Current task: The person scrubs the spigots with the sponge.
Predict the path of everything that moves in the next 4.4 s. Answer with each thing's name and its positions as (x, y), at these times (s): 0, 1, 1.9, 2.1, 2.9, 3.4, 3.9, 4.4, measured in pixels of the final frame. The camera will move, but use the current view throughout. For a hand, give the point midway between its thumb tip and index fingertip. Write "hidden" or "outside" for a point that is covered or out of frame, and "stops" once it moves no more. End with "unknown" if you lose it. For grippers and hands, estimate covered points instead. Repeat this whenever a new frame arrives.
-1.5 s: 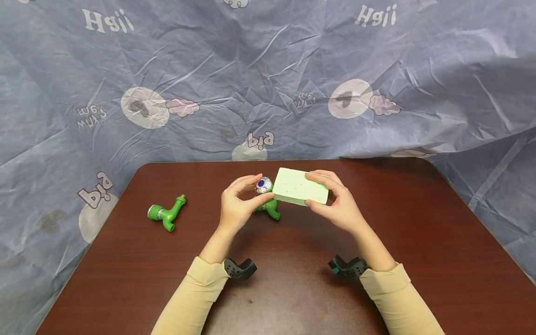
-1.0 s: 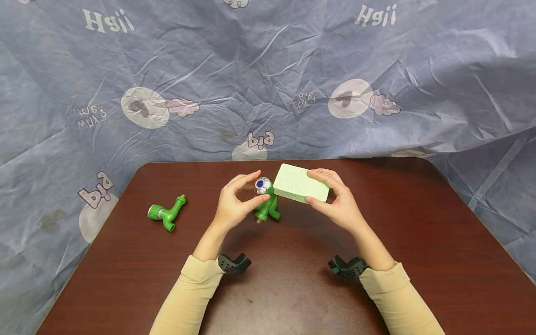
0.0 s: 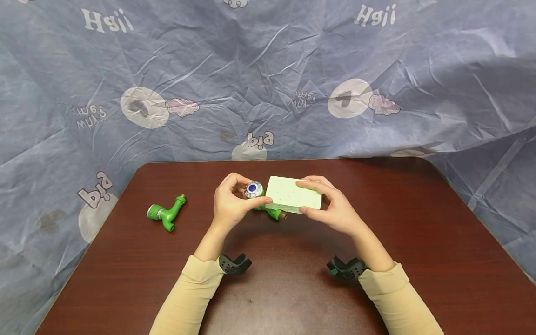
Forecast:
light green sponge: (293, 195) (306, 184) (306, 184) (307, 184) (305, 185) stops
green spigot with chrome cap: (262, 200) (254, 192) (240, 188) (241, 191) (242, 198) stops
left hand: (267, 194) (256, 183) (236, 182) (236, 186) (237, 193) (226, 186) (190, 181) (164, 187)
right hand: (305, 198) (320, 188) (321, 186) (321, 186) (318, 188) stops

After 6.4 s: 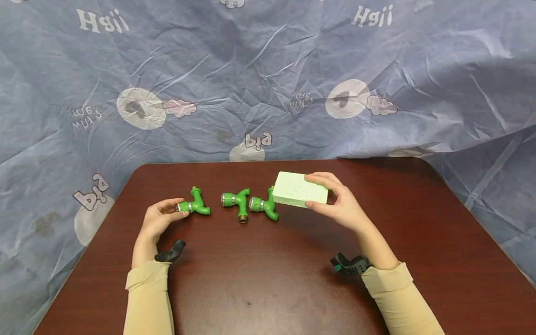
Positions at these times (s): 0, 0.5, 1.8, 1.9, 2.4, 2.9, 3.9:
green spigot with chrome cap: (195, 205) (200, 204) (260, 198) (264, 200) (277, 209) (275, 199) (266, 189)
left hand: (191, 206) (195, 204) (251, 197) (255, 198) (271, 201) (269, 196) (261, 191)

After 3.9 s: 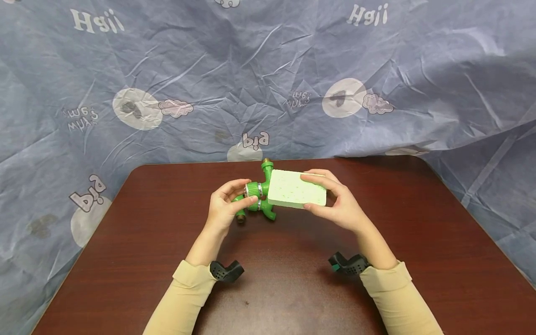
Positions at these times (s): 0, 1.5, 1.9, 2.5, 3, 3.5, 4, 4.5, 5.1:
green spigot with chrome cap: (263, 189) (269, 198) (264, 203) (261, 203) (264, 206) (260, 200) (261, 200) (262, 199) (259, 206)
left hand: (258, 190) (266, 192) (267, 193) (265, 190) (266, 193) (261, 188) (265, 190) (267, 191) (270, 195)

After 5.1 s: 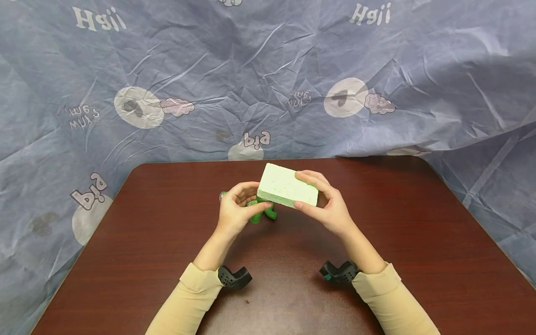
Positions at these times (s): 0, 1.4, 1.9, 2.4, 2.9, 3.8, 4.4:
light green sponge: (288, 187) (298, 180) (295, 185) (296, 182) (294, 182) (292, 184) (289, 189)
green spigot with chrome cap: (260, 206) (263, 199) (260, 197) (261, 196) (265, 197) (268, 199) (274, 210)
left hand: (271, 195) (268, 192) (264, 189) (261, 186) (263, 188) (266, 193) (270, 200)
right hand: (302, 191) (311, 182) (308, 187) (308, 185) (308, 186) (305, 188) (304, 193)

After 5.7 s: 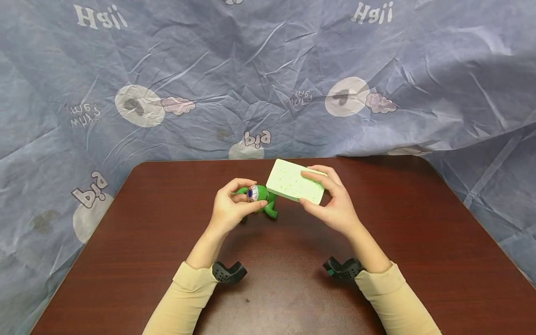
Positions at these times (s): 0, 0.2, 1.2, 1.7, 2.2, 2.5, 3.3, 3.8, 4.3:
green spigot with chrome cap: (265, 195) (267, 196) (266, 192) (268, 191) (258, 187) (258, 187) (259, 188) (259, 189) (255, 171)
left hand: (267, 194) (266, 193) (259, 184) (257, 184) (252, 180) (254, 182) (264, 190) (266, 190) (247, 177)

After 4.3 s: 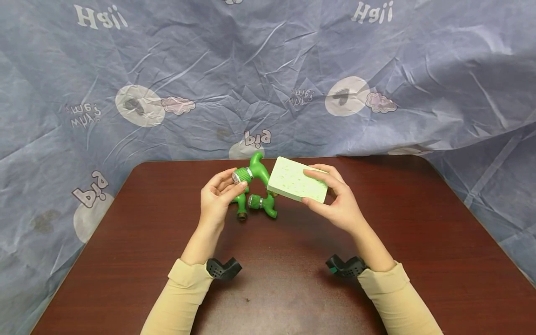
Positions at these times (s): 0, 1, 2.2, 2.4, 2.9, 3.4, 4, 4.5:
light green sponge: (297, 181) (292, 183) (289, 185) (287, 187) (286, 188) (291, 185) (303, 176) (305, 174)
green spigot with chrome cap: (255, 171) (256, 178) (256, 188) (254, 186) (250, 187) (244, 187) (246, 190) (251, 194)
left hand: (247, 177) (255, 182) (259, 185) (258, 184) (253, 183) (242, 177) (244, 178) (249, 180)
right hand: (311, 187) (305, 188) (302, 191) (300, 193) (299, 194) (305, 191) (317, 181) (319, 180)

